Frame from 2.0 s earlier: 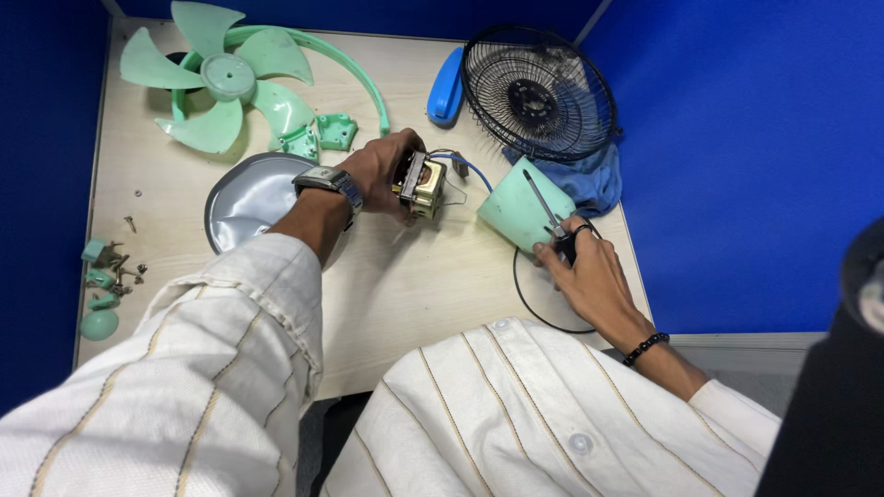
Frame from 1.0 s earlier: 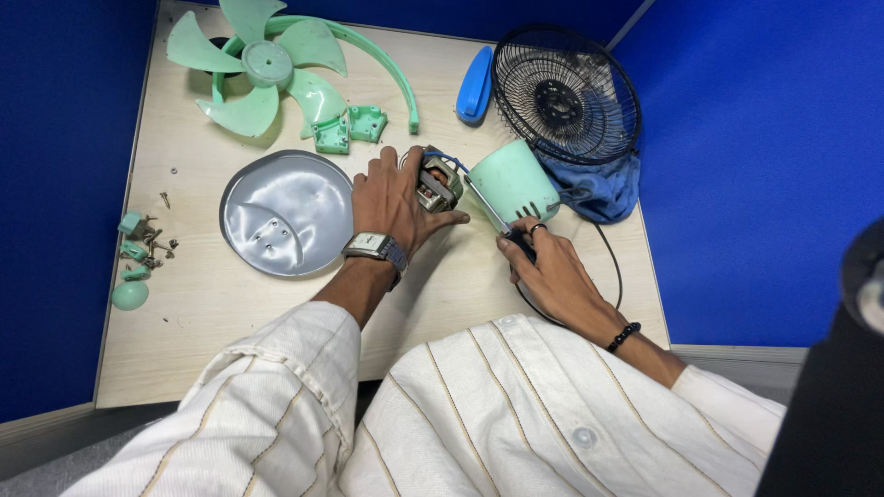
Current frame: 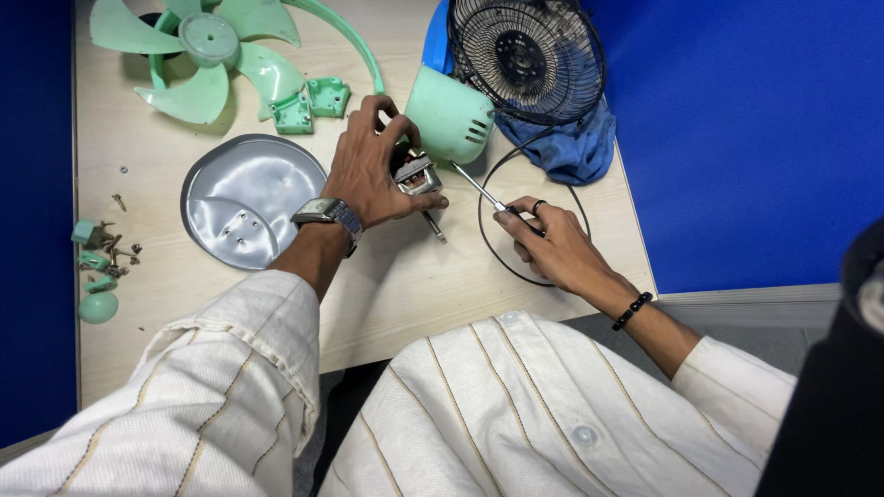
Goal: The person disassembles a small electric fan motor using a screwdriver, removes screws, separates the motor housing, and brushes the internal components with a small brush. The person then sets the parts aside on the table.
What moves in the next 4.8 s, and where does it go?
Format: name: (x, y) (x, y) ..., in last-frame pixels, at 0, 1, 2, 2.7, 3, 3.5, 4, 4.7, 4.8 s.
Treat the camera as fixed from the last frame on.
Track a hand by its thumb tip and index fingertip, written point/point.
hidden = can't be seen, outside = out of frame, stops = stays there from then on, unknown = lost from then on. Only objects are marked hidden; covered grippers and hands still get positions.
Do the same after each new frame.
black-handled screwdriver: (506, 210) (489, 210) (487, 207) (489, 204) (491, 199) stops
left hand: (442, 204)/(413, 134) (452, 198)/(407, 151) (441, 206)/(403, 149) (426, 204)/(400, 146) (428, 207)/(399, 143) (438, 211)/(396, 137) (433, 220)/(399, 143) stops
right hand: (502, 219)/(501, 224) (492, 225)/(494, 208) (493, 202)/(485, 233) (512, 200)/(490, 228) (499, 219)/(496, 201) (499, 219)/(500, 201) (496, 208)/(508, 200) (494, 221)/(496, 202) (495, 217)/(499, 194)

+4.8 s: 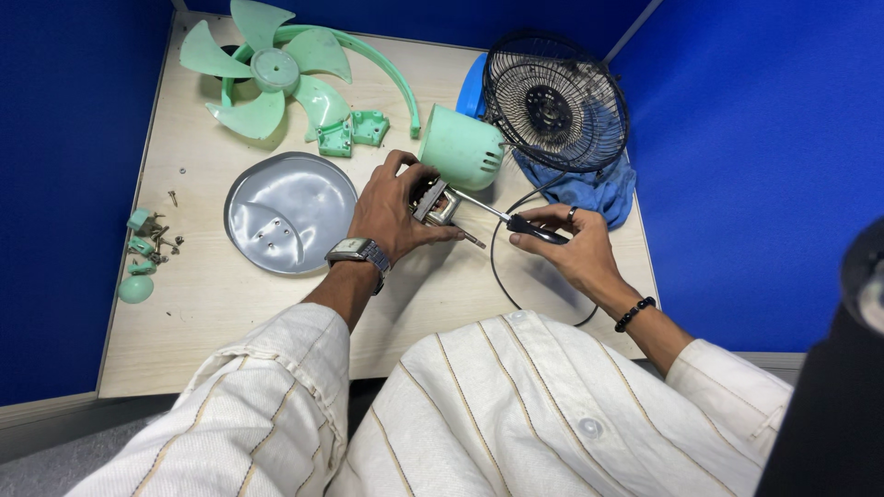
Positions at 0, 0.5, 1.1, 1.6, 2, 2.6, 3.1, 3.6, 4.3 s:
metal fan motor: (434, 200) (430, 203) (431, 203) (432, 205) (431, 214) stops
black-handled screwdriver: (511, 221) (508, 222) (509, 226) (510, 225) (513, 224) (517, 229) (521, 230) (527, 234) (470, 227)
left hand: (459, 242)/(430, 173) (458, 248)/(428, 179) (457, 250)/(428, 178) (459, 250)/(429, 182) (430, 183)/(422, 179) (424, 154)/(412, 151) (457, 191)/(467, 184) (457, 192)/(464, 186) (193, 260)/(210, 260)
right hand: (516, 241)/(521, 221) (516, 240)/(520, 223) (520, 232)/(514, 239) (524, 235)/(520, 234) (520, 245)/(520, 227) (523, 251)/(527, 228) (528, 253)/(531, 231) (535, 256)/(537, 233) (479, 248)/(482, 229)

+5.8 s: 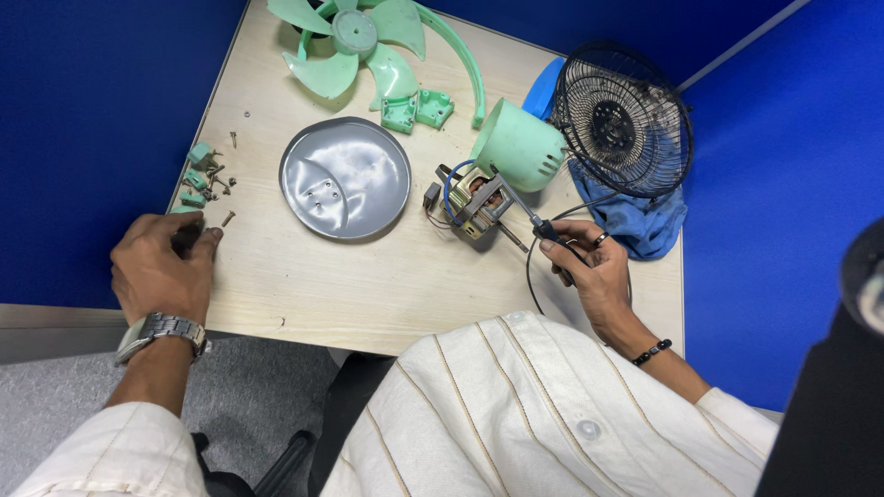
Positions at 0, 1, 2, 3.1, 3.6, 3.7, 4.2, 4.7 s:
long metal screw: (228, 218) (228, 218) (230, 200) (229, 217) stops
left hand: (217, 238)/(197, 222) (199, 193)/(184, 189) (209, 205)/(232, 187) (197, 206)/(208, 189) (227, 193)/(221, 187) (222, 199)/(215, 190) (220, 231)/(203, 201) (231, 231)/(217, 216)

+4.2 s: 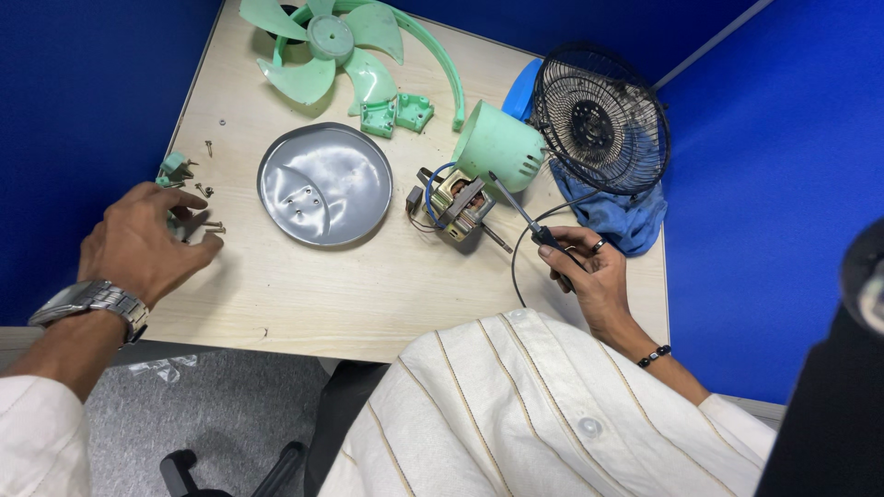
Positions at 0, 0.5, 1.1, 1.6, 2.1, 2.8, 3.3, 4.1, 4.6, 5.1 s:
left hand: (208, 246)/(190, 216) (220, 246)/(205, 231) (231, 247)/(214, 228) (228, 243)/(214, 213) (227, 234)/(194, 195) (226, 230)/(191, 188) (226, 232)/(191, 195) (231, 235)/(193, 198) (235, 233)/(192, 201) (207, 269)/(186, 262)

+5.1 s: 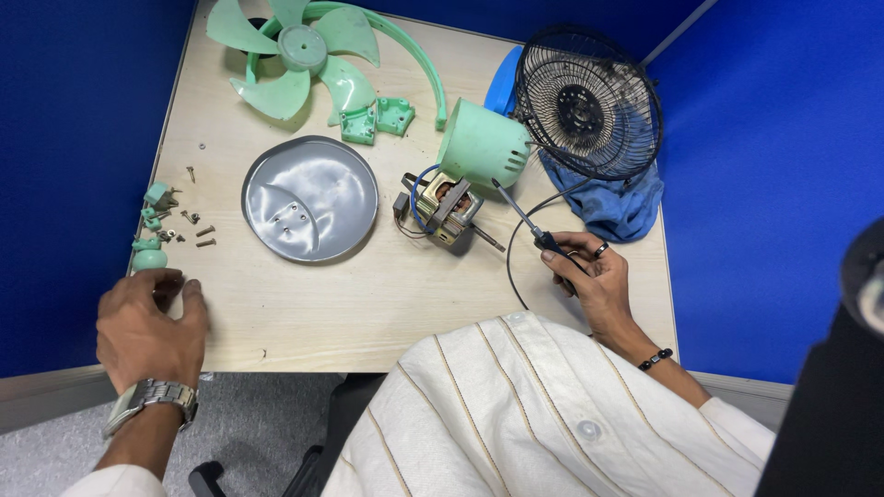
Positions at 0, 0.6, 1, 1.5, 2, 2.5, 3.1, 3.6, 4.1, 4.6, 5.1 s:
black-handled screwdriver: (540, 236) (538, 266) (532, 261) (528, 261) (528, 261) (540, 267) (536, 266) (531, 257) (533, 253) (530, 259) (531, 263)
left hand: (192, 293)/(171, 288) (440, 252)/(474, 166) (455, 246)/(480, 165) (443, 225)/(439, 199) (437, 222)/(442, 199) (447, 233)/(446, 204) (444, 237)/(458, 181) (443, 235)/(461, 182) stops
right hand: (546, 259)/(549, 242) (548, 281)/(545, 264) (540, 278)/(540, 262) (535, 279)/(535, 261) (547, 269)/(537, 269) (558, 268)/(552, 286) (549, 272)/(543, 276) (540, 271)/(542, 262) (545, 269)/(540, 252) (542, 275)/(532, 277) (549, 268)/(527, 265)

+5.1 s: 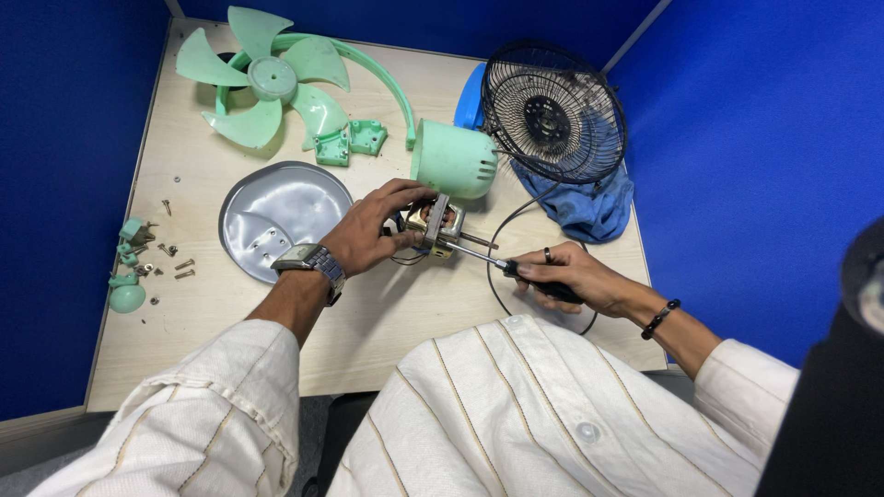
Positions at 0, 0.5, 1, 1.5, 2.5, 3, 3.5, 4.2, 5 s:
left hand: (424, 245)/(436, 193) (425, 245)/(436, 195) (425, 242)/(434, 192) (424, 239)/(433, 190) (423, 226)/(436, 187) (425, 220)/(435, 186) (416, 238)/(411, 199) (415, 234)/(402, 227) (416, 228)/(404, 222)
right hand: (524, 269)/(504, 269) (522, 267)/(528, 287) (528, 265)/(524, 274) (529, 274)/(525, 268) (523, 276)/(522, 255) (516, 276)/(516, 260) (524, 270)/(519, 265) stops

